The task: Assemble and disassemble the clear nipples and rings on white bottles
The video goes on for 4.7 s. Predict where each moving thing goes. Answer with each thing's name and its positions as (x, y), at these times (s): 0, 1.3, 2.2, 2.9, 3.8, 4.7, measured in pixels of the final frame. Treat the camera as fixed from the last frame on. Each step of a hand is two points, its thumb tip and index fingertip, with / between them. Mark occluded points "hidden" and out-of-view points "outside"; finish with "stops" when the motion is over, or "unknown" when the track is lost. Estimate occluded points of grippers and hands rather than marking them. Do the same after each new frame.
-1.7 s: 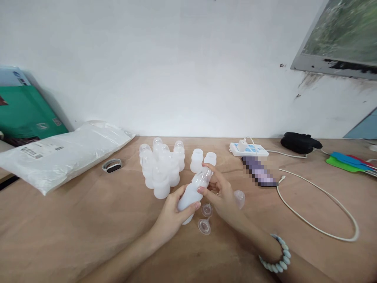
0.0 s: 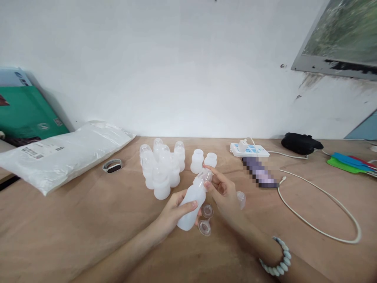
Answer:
white plastic baby bottle: (191, 208) (189, 196) (185, 164) stops
clear dome bottle cap: (205, 177) (194, 172) (186, 152) stops
translucent screw ring: (215, 183) (215, 183) (215, 183) (215, 183) (214, 183) (203, 200)
clear silicone nipple: (207, 211) (207, 211) (207, 211) (207, 211) (203, 201) (203, 203)
left hand: (201, 202)/(198, 206) (197, 197)/(199, 188) (197, 199)/(201, 186) (193, 195)/(195, 183) (194, 210)/(208, 211) (191, 213)/(207, 210)
right hand: (204, 181)/(202, 167) (194, 193)/(191, 174) (199, 186)/(198, 168) (222, 174)/(215, 173) (222, 187)/(217, 188) (205, 197)/(203, 199)

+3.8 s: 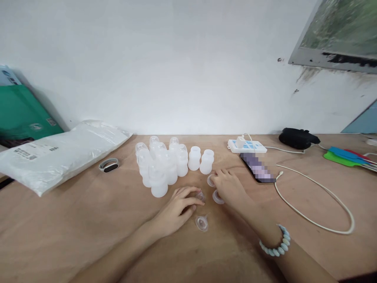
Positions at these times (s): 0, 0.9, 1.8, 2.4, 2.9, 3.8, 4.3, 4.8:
translucent screw ring: (211, 180) (201, 197) (200, 196) (201, 197) (201, 197) (200, 197) (202, 183) (196, 147)
clear silicone nipple: (200, 197) (200, 199) (199, 195) (201, 195) (201, 196) (200, 194) (202, 180) (197, 144)
left hand: (192, 207)/(205, 208) (189, 210)/(205, 206) (192, 209)/(211, 205) (198, 212)/(211, 207) (197, 212)/(212, 208) (199, 215)/(208, 212) stops
right hand: (219, 183)/(214, 184) (203, 194)/(201, 196) (204, 193)/(201, 195) (207, 195)/(202, 196) (204, 190)/(202, 192) (201, 200)/(199, 195) (201, 184)/(203, 183) (196, 149)/(195, 145)

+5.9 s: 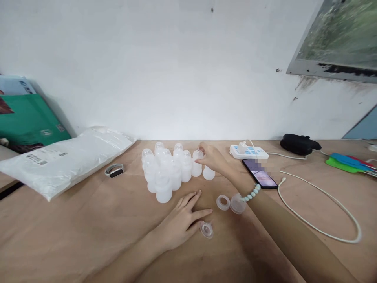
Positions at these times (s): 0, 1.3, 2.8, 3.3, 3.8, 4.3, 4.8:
white plastic baby bottle: (197, 165) (199, 202) (199, 203) (200, 203) (199, 203) (192, 214) (196, 204)
translucent screw ring: (199, 154) (201, 189) (201, 191) (204, 193) (202, 192) (209, 190) (208, 191)
clear silicone nipple: (200, 150) (202, 184) (202, 187) (205, 190) (204, 187) (215, 184) (214, 185)
left hand: (202, 222)/(213, 213) (202, 212)/(200, 190) (202, 212)/(199, 194) (203, 212)/(202, 193) (204, 213)/(203, 193) (195, 208)/(207, 216) (201, 210)/(201, 196)
right hand: (198, 159)/(199, 152) (201, 196)/(198, 185) (221, 170)/(216, 170) (200, 205)/(202, 177) (214, 185)/(210, 168) (212, 205)/(203, 185) (201, 186)/(211, 192)

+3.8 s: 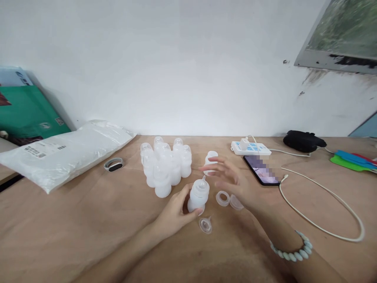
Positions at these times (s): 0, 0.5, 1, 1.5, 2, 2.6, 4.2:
white plastic baby bottle: (198, 199) (190, 210) (194, 200) (197, 201) (195, 197) stops
clear dome bottle cap: (236, 202) (236, 202) (236, 202) (236, 202) (236, 202) (230, 186) (203, 176)
translucent screw ring: (201, 188) (208, 186) (207, 187) (210, 185) (204, 186) (203, 185) hidden
clear silicone nipple: (203, 183) (214, 180) (213, 181) (214, 181) (210, 180) (207, 179) hidden
left hand: (203, 209)/(202, 188) (193, 204)/(206, 212) (199, 206)/(200, 192) (205, 209)/(205, 196) (198, 205)/(195, 187) (197, 202)/(195, 187) (199, 202)/(196, 184)
right hand: (213, 181)/(210, 163) (210, 201)/(202, 180) (200, 181)/(210, 187) (200, 185)/(211, 188) (208, 178)/(208, 180) (234, 187)/(233, 184) (194, 192)/(201, 168)

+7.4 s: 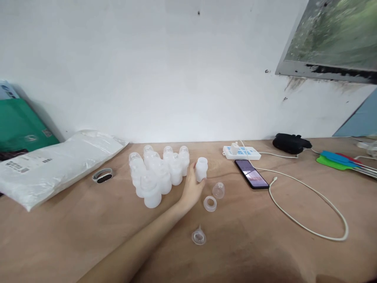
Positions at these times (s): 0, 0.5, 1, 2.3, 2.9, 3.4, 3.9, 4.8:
translucent screw ring: (210, 204) (210, 204) (209, 204) (182, 214) (181, 215) (183, 211) (181, 210) (184, 212)
clear silicone nipple: (199, 236) (199, 236) (199, 238) (192, 213) (192, 213) (192, 210) stops
left hand: (204, 179)/(198, 162) (204, 179)/(198, 162) (201, 233)/(202, 218) (182, 210)/(185, 207) (183, 210)/(181, 211) (193, 221)/(190, 205) (192, 219)/(186, 208) (189, 219)/(180, 206)

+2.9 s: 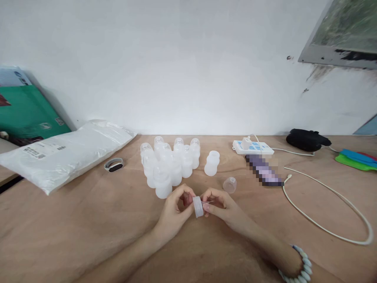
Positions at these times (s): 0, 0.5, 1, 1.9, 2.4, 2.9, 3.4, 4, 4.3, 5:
white plastic baby bottle: (211, 164) (211, 164) (211, 164) (211, 164) (211, 164) (200, 189) (197, 195) (201, 203) (201, 204) (198, 197)
clear dome bottle cap: (230, 185) (230, 185) (230, 185) (230, 185) (230, 185) (230, 185) (230, 185) (230, 185) (230, 185) (218, 172)
translucent screw ring: (198, 207) (199, 203) (199, 202) (201, 204) (220, 152) (204, 177) (199, 186) (204, 195) (205, 198) (199, 189)
clear silicone nipple: (204, 205) (203, 202) (204, 203) (206, 203) (223, 151) (205, 172) (199, 182) (205, 192) (205, 196) (200, 185)
left hand: (196, 201)/(194, 202) (206, 213)/(203, 197) (207, 211)/(199, 200) (204, 211)/(193, 197) (197, 197)/(199, 190) (201, 203)/(194, 178) (203, 206)/(202, 192) (210, 217)/(207, 205) (209, 215)/(205, 211) (204, 207)/(201, 196)
right hand: (202, 205)/(205, 208) (202, 199)/(209, 209) (206, 199)/(212, 214) (197, 218)/(199, 197) (218, 158)/(217, 148) (201, 184)/(198, 171) (212, 176)/(209, 163) (199, 207)/(194, 177) (192, 201)/(202, 196) (216, 179)/(216, 167)

